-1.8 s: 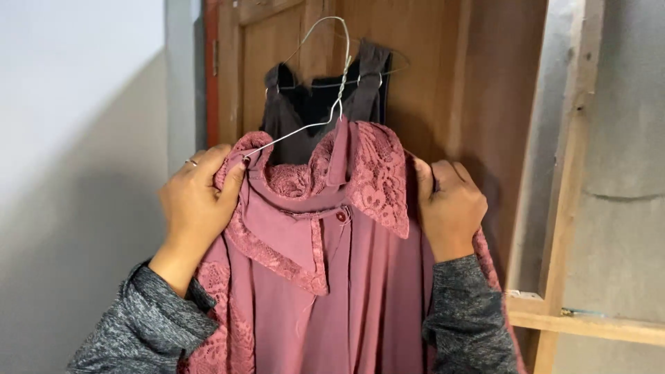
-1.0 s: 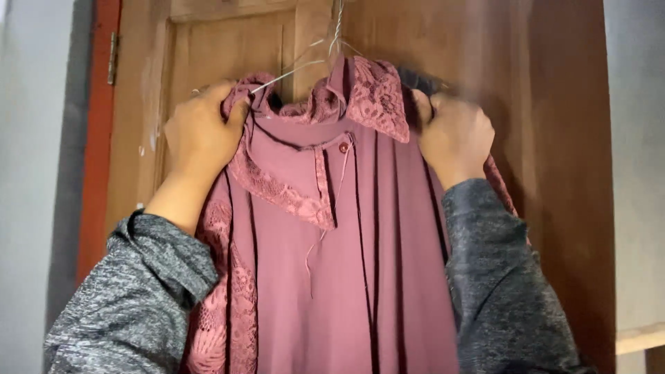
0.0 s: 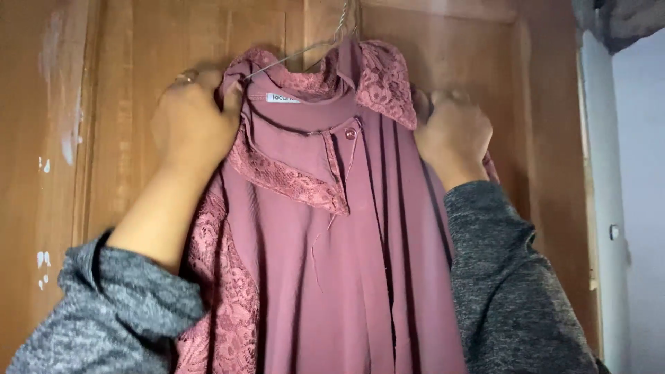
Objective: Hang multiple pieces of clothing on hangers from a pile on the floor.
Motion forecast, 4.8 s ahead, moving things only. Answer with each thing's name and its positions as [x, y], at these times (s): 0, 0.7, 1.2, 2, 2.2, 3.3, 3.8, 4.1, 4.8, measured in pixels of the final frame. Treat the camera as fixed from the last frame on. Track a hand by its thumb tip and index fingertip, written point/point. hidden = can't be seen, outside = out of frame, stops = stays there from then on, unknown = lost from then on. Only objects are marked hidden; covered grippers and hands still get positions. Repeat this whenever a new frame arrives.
pink lace-sleeved dress: [327, 218] [376, 298] [376, 298] hidden hidden hidden hidden hidden hidden
left hand: [237, 90]/[222, 85] outside outside outside outside outside outside outside outside
right hand: [413, 96]/[430, 114] outside/[593, 358] unknown

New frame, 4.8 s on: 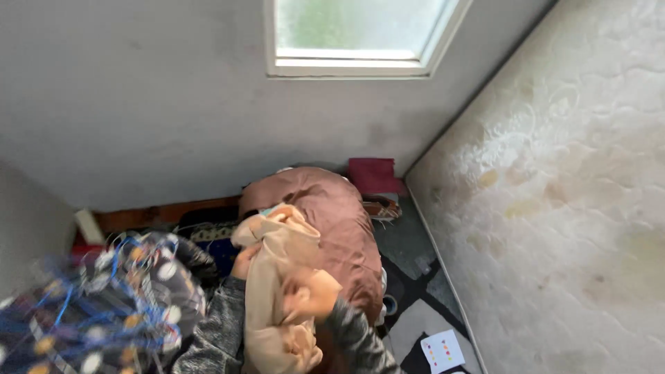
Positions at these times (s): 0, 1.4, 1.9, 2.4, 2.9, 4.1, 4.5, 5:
beige dress: [275, 286] outside outside outside outside outside outside outside
silver wire hanger: hidden hidden hidden hidden hidden [76, 246] [53, 227] [38, 209]
left hand: [263, 242]/[282, 235] outside [7, 323]/[9, 329] [58, 306]/[65, 305] [52, 308]/[58, 307] [47, 324]/[56, 306] [67, 326]/[73, 311] outside
right hand: [285, 307]/[285, 291] outside [45, 270]/[42, 269] [84, 280]/[81, 273] [63, 287]/[65, 283] [61, 246]/[65, 243] [49, 229]/[50, 231] [35, 197]/[33, 201]

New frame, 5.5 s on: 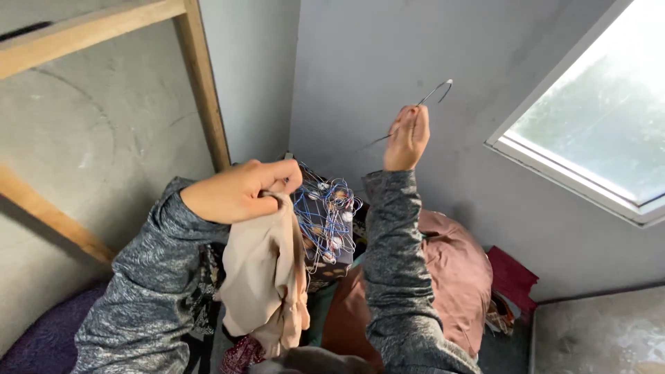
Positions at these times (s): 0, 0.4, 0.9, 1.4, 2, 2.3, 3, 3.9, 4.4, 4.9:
beige dress: [265, 272] [266, 259] [222, 246] [216, 240] [234, 230] [246, 226] [251, 221] [262, 258] [241, 275] [235, 283]
silver wire hanger: [405, 123] [368, 103] [319, 112] [280, 78] [251, 101] [203, 113] [194, 90] [183, 154] [191, 167] [219, 203]
left hand: [277, 204]/[281, 192] [283, 172]/[302, 155] [290, 131]/[282, 110] [261, 90]/[278, 102] [224, 115]/[235, 129] [191, 142]/[192, 143] [184, 112]/[183, 115] [171, 158]/[201, 138] [188, 161]/[208, 173] [203, 210]/[216, 196]
right hand: [417, 108]/[405, 116] [373, 81]/[362, 94] [325, 88]/[314, 102] [266, 170]/[263, 161] [342, 151]/[346, 147] [357, 140]/[361, 136] [369, 130]/[377, 133] [395, 195]/[390, 195] [338, 206]/[345, 202] [305, 217]/[318, 218]

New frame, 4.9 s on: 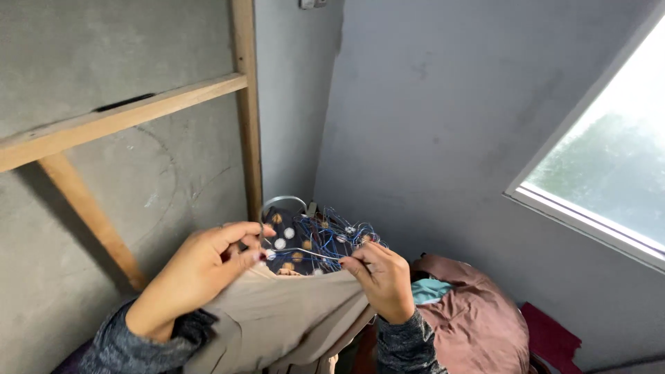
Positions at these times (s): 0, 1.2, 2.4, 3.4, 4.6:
beige dress: [281, 322] outside hidden hidden hidden
silver wire hanger: [268, 247] outside hidden hidden hidden
right hand: [342, 260]/[354, 261] outside unknown

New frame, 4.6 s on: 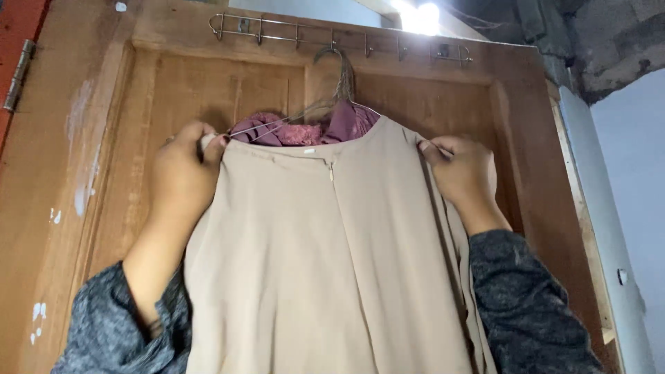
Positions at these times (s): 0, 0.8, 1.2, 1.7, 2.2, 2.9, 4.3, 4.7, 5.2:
left hand: [221, 139]/[211, 136] outside outside outside unknown
right hand: [422, 146]/[429, 148] outside/[422, 328] outside unknown

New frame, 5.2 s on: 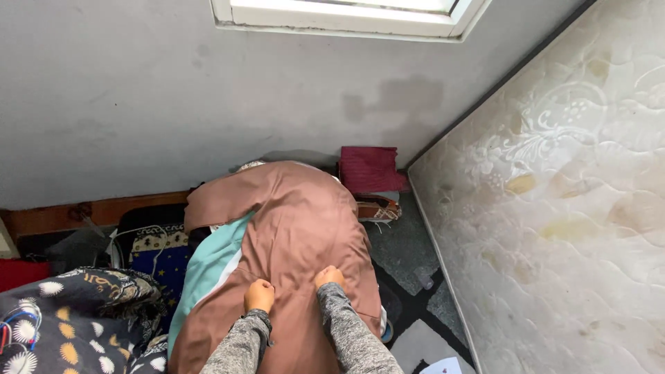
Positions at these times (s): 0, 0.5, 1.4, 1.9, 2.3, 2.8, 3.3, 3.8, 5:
brown garment: [296, 260] [294, 253] outside outside outside outside hidden outside outside
left hand: [275, 281]/[264, 278] [294, 293]/[294, 292] [134, 253]/[212, 257] unknown
right hand: [322, 269]/[323, 271] [283, 252]/[295, 262] outside [156, 335]/[104, 297] [241, 111]/[165, 95] unknown

